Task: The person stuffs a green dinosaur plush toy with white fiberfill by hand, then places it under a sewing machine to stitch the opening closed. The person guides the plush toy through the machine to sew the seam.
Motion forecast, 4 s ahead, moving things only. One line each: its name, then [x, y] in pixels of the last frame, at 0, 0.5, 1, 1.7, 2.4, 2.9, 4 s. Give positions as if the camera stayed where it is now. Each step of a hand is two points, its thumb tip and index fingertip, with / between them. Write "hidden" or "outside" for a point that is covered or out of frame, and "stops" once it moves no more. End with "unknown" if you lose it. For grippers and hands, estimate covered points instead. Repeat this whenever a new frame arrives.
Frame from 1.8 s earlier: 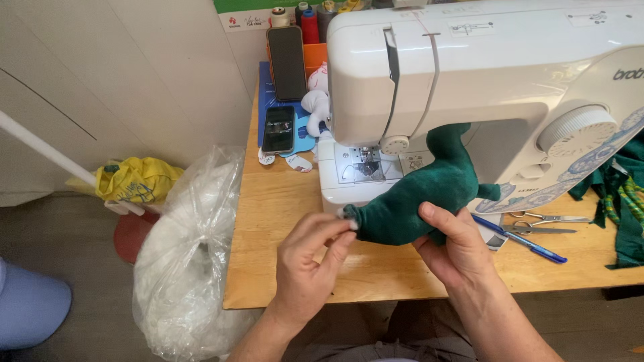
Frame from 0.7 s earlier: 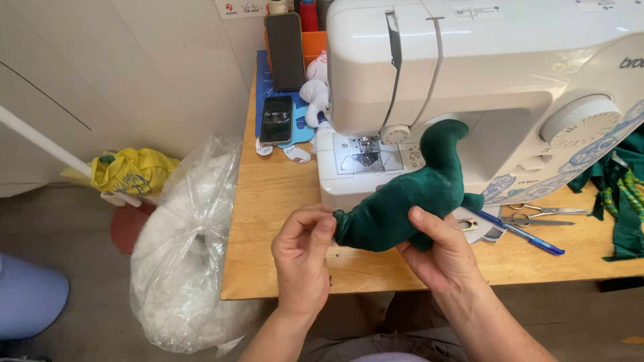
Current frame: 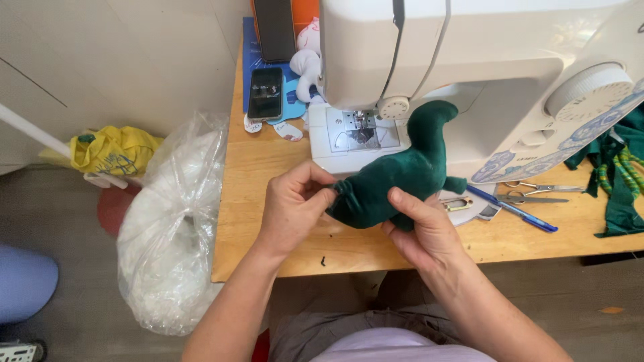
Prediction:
green dinosaur plush toy: [394, 181] [377, 188] [396, 173] [391, 181] [389, 178] [370, 187] [376, 178]
left hand: [336, 196]/[337, 186] [334, 191]/[331, 189] [322, 198]/[318, 177] [365, 215]/[349, 213] [338, 198]/[326, 195] [312, 188]/[266, 212] [278, 169]/[294, 125]
right hand: [388, 195]/[395, 171] [363, 209]/[372, 183] [398, 186]/[407, 166] [387, 195]/[398, 172] [396, 200]/[399, 178] [389, 201]/[391, 177] [395, 191]/[400, 162]

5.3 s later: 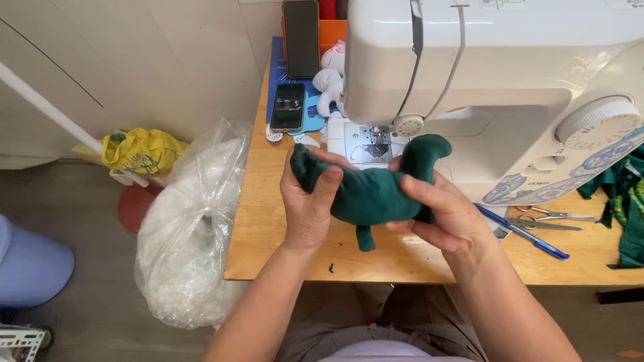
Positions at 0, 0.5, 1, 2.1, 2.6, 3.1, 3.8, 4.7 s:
green dinosaur plush toy: [370, 194] [337, 216] [297, 210] [339, 206] [346, 208] [347, 208] [347, 208] [360, 212]
left hand: [343, 169]/[332, 162] [250, 191]/[280, 192] [330, 199]/[326, 211] [362, 237]/[366, 192] [361, 238]/[374, 193] [364, 237]/[373, 193] [360, 227]/[372, 190] [363, 233]/[373, 198]
right hand: [405, 183]/[391, 171] [385, 197]/[369, 183] [353, 219]/[337, 202] [383, 230]/[389, 200] [393, 220]/[412, 214] [397, 228]/[398, 201] [395, 219]/[394, 215] [420, 206]/[413, 195]

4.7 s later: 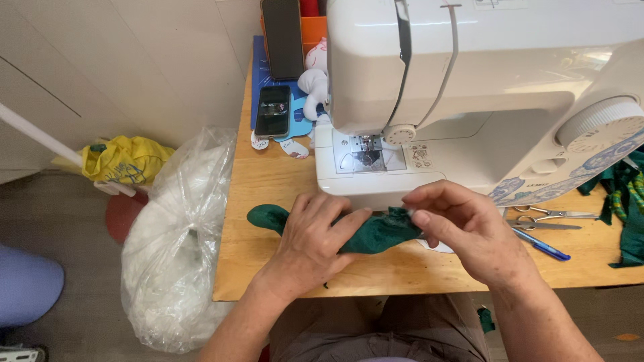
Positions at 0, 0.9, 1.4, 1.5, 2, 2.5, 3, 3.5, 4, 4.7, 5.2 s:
green dinosaur plush toy: [352, 230] [338, 226] [336, 222] [336, 223] [343, 222] [341, 222] [342, 226] [343, 215] [323, 217] [327, 241] [313, 223]
clump of white fiberfill: hidden hidden hidden hidden hidden [184, 244] [184, 256] [339, 277] [371, 247] [373, 253] [355, 266]
left hand: [357, 250]/[365, 216] [179, 262]/[189, 248] [197, 223]/[207, 237] [197, 222]/[210, 237] [198, 226]/[219, 240] [180, 257]/[188, 254] [184, 250]/[179, 246] [337, 282]/[333, 248] [366, 250]/[343, 230] [371, 241]/[361, 244] [342, 221]/[336, 198]
right hand: [416, 222]/[408, 210] [400, 217]/[387, 213] [394, 211]/[386, 211] [395, 210]/[385, 211] [400, 204]/[390, 205] [399, 203]/[388, 203] [403, 207]/[394, 206] [396, 221]/[394, 217] [382, 247]/[390, 227] [384, 230]/[382, 230] [373, 248]/[354, 258]

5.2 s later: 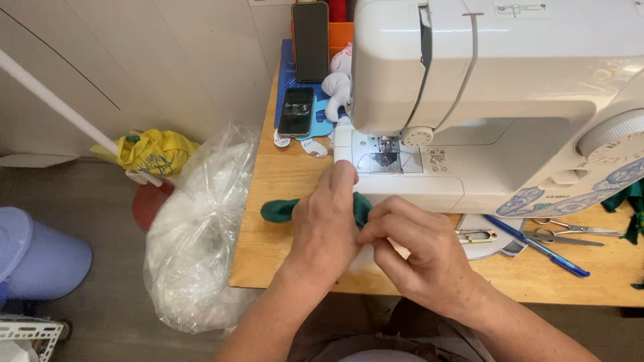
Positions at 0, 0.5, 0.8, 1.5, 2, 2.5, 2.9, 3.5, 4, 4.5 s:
green dinosaur plush toy: [327, 213] [326, 220] [328, 225] [329, 223] [313, 205] [314, 208] [368, 233] [376, 224] [365, 217] [349, 210]
clump of white fiberfill: [364, 257] [368, 232] [371, 237] [375, 223] [388, 220] [385, 231] [374, 203] [393, 205] [399, 195] [419, 202]
left hand: [355, 215]/[350, 192] [352, 233]/[369, 220] [368, 232]/[352, 221] [360, 240]/[357, 220] [364, 223]/[386, 221] [385, 244]/[372, 246] [382, 208]/[358, 203] [384, 223]/[398, 201] [399, 245]/[379, 216] [386, 209]/[390, 201]
right hand: [382, 239]/[364, 246] [392, 222]/[397, 215] [399, 226]/[397, 220] [407, 206]/[418, 196] [402, 214]/[411, 206] [394, 222]/[402, 223] [401, 209]/[405, 209] [421, 200]/[428, 197] [414, 217]/[405, 198] [412, 219]/[416, 215]

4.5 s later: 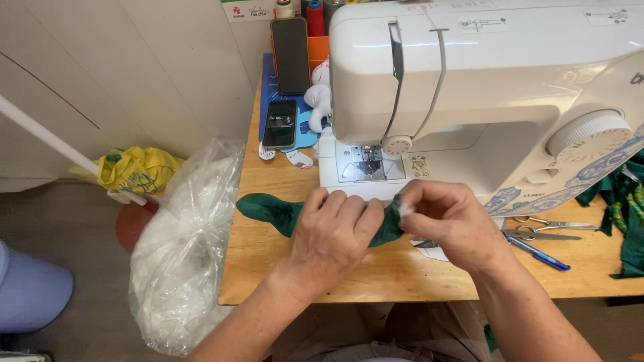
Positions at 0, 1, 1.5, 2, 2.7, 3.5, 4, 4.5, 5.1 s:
green dinosaur plush toy: [337, 221] [339, 215] [345, 214] [343, 220] [350, 219] [350, 226] [352, 229] [352, 225] [356, 226]
left hand: [373, 219]/[376, 210] [366, 240]/[376, 208] [373, 244]/[363, 216] [358, 248]/[357, 218] [389, 250]/[382, 208] [391, 258]/[381, 213] [393, 264]/[384, 216] [386, 259]/[377, 215] [386, 263]/[379, 221]
right hand: [398, 226]/[402, 222] [411, 220]/[397, 211] [395, 235]/[403, 216] [428, 228]/[448, 224] [409, 219]/[413, 222] [409, 221]/[423, 223] [417, 222]/[447, 228] [444, 204]/[434, 194] [434, 225]/[417, 224]

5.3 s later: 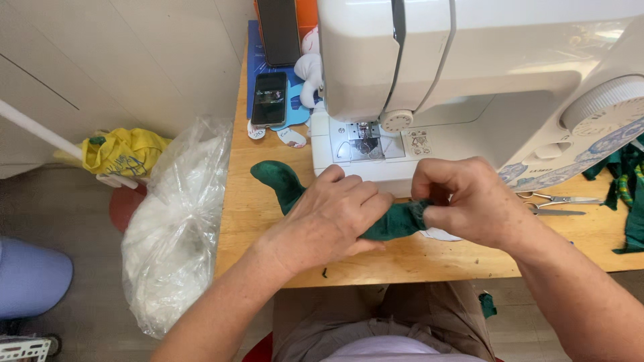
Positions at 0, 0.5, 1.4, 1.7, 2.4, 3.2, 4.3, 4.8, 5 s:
green dinosaur plush toy: [352, 213] [362, 212] [354, 198] [343, 199] [334, 191] [338, 214] stops
left hand: [384, 254]/[378, 211] [379, 256]/[370, 201] [299, 206]/[290, 168] [317, 204]/[305, 186] [298, 189]/[293, 165] [304, 212]/[297, 196] [203, 223]/[212, 229] [196, 208]/[209, 209] [189, 204]/[196, 204]
right hand: [433, 217]/[430, 211] [411, 211]/[415, 209] [418, 194]/[419, 180] [428, 186]/[416, 175] [427, 167]/[415, 164] [411, 203]/[413, 200] [419, 182]/[409, 191] [408, 208]/[412, 194] [407, 207]/[410, 194]

